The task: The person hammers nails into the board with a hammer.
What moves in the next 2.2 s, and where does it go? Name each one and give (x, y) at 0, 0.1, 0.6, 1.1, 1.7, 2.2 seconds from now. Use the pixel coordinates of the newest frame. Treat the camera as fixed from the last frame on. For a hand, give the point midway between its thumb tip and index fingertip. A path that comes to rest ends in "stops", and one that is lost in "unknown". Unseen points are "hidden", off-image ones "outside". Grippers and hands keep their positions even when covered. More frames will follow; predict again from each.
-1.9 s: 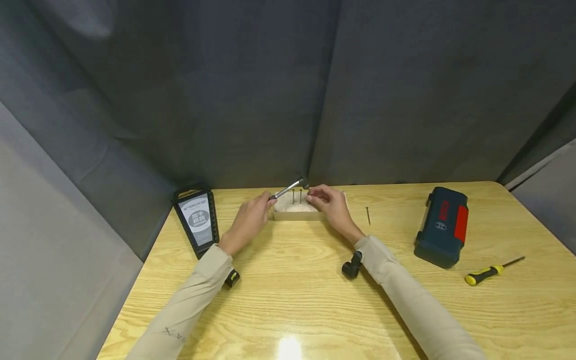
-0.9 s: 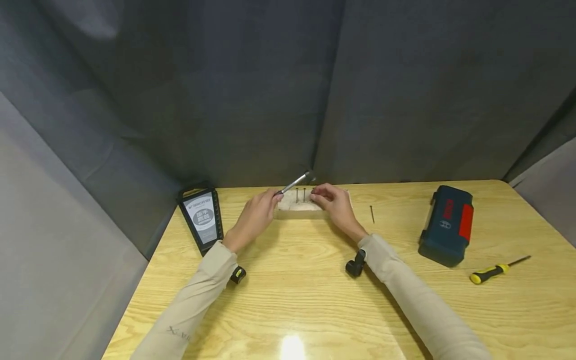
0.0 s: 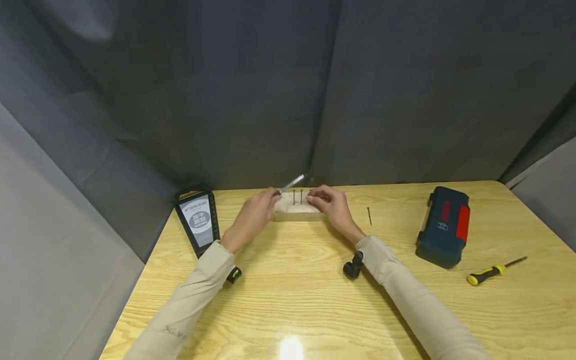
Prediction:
small claw hammer: (290, 185) (289, 191) (290, 192) (283, 166) (289, 189) (287, 168)

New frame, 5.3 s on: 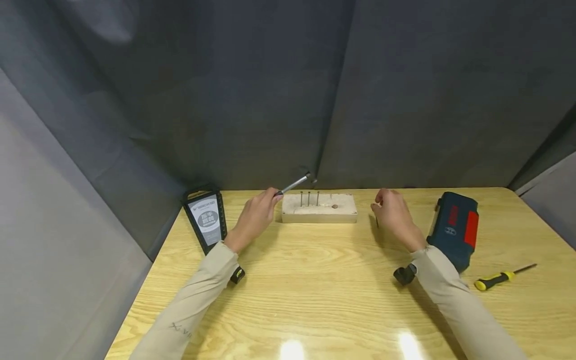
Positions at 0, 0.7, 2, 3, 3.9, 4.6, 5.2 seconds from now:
small claw hammer: (293, 185) (291, 190) (290, 192) (292, 191) (301, 186) (300, 168) (303, 186)
dark metal nail: (377, 221) (373, 212) (328, 197) (322, 198) stops
left hand: (288, 198) (287, 201) (286, 202) (287, 201) (297, 194) (296, 183) (297, 196)
right hand: (381, 205) (384, 216) (339, 190) (331, 195) stops

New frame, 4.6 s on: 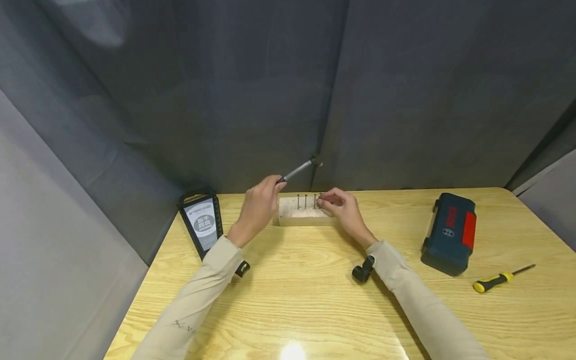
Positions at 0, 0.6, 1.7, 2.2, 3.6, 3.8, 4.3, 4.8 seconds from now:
small claw hammer: (296, 171) (299, 188) (299, 185) (298, 172) (302, 189) (299, 191) (297, 178) (301, 185)
left hand: (293, 186) (294, 199) (292, 196) (293, 188) (296, 199) (295, 199) (293, 190) (297, 198)

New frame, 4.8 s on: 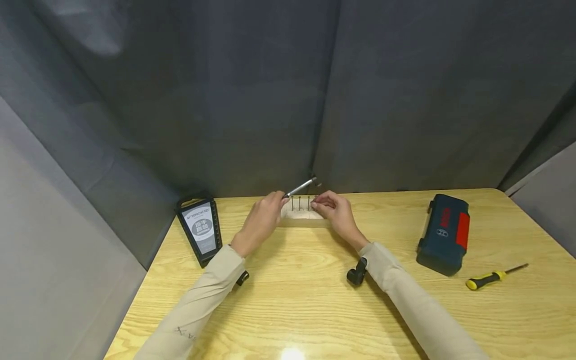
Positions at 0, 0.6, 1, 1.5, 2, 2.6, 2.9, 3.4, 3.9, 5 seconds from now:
small claw hammer: (298, 188) (293, 177) (295, 192) (295, 194) (296, 186) (296, 195) (294, 181) (298, 192) (297, 192) (270, 183)
left hand: (294, 200) (290, 188) (292, 199) (292, 202) (291, 195) (292, 202) (290, 188) (294, 201) (292, 197) (284, 192)

